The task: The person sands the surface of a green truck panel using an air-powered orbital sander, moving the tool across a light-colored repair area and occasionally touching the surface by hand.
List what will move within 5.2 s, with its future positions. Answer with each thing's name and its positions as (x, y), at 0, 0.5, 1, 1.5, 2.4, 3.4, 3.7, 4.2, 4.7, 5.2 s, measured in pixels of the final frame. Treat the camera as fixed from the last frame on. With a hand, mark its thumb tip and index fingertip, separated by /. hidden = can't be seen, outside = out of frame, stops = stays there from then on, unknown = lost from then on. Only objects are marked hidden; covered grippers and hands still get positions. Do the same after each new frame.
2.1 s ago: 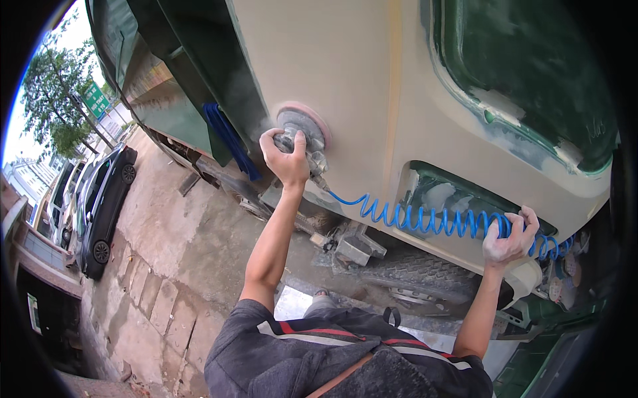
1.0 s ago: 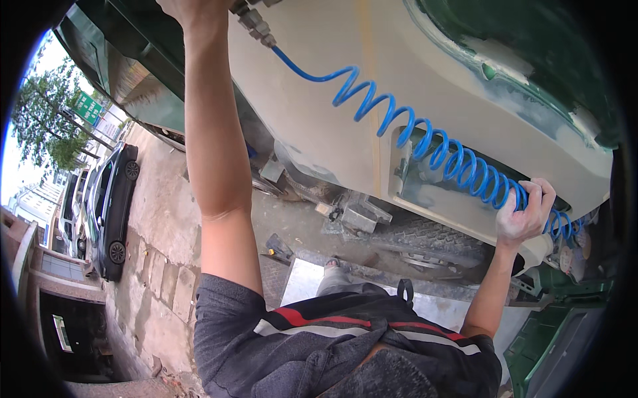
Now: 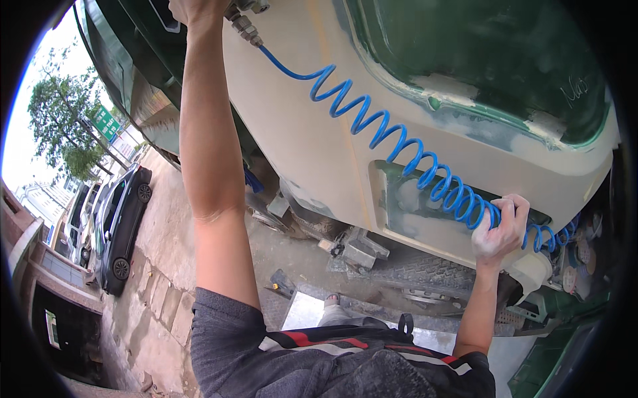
orbital sander with pink pad: (242, 5) (272, 48) (269, 0) outside outside (286, 59) (295, 84) (306, 119) (321, 158) (327, 175)
blue coiled air hose: (429, 171) (442, 201) (432, 184) (434, 164) (432, 175) (440, 203) (442, 207) (444, 215) (447, 222) (449, 223)
left hand: outside (268, 39)/(243, 38) outside outside outside (288, 53)/(262, 51) (298, 81)/(274, 79) (310, 121)/(289, 119) (327, 159)/(309, 157) (333, 178)/(317, 176)

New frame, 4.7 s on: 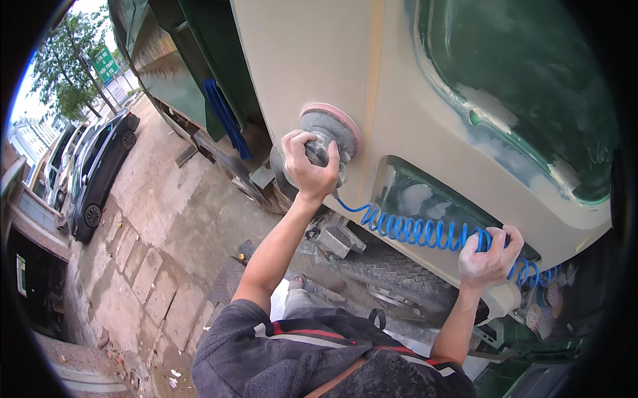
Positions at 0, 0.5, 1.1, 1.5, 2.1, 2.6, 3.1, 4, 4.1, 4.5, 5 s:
orbital sander with pink pad: (326, 139) (326, 158) (321, 70) (310, 90) (295, 115) (314, 55) (330, 74) (318, 119) (312, 125) (329, 100) (316, 102)
blue coiled air hose: (441, 235) (441, 236) (430, 222) (358, 200) (333, 201) (319, 147) (315, 134) (319, 154) (321, 154) (317, 139) (308, 132)
left hand: (331, 142)/(313, 136) (332, 163)/(315, 158) (322, 66)/(300, 59) (338, 2)/outside (285, 126)/(296, 116) (308, 70)/(318, 60) (312, 91)/(320, 82) (314, 115)/(320, 105) (306, 128)/(312, 118) (310, 108)/(316, 99) (296, 112)/(309, 104)
right hand: (481, 239)/(491, 232) (480, 240)/(491, 232) (476, 240)/(483, 224) (317, 95)/(351, 51) (280, 134)/(312, 107) (314, 71)/(331, 67) (341, 94)/(347, 94) (339, 130)/(349, 130) (324, 139)/(341, 138) (349, 115)/(355, 116) (329, 112)/(339, 113)

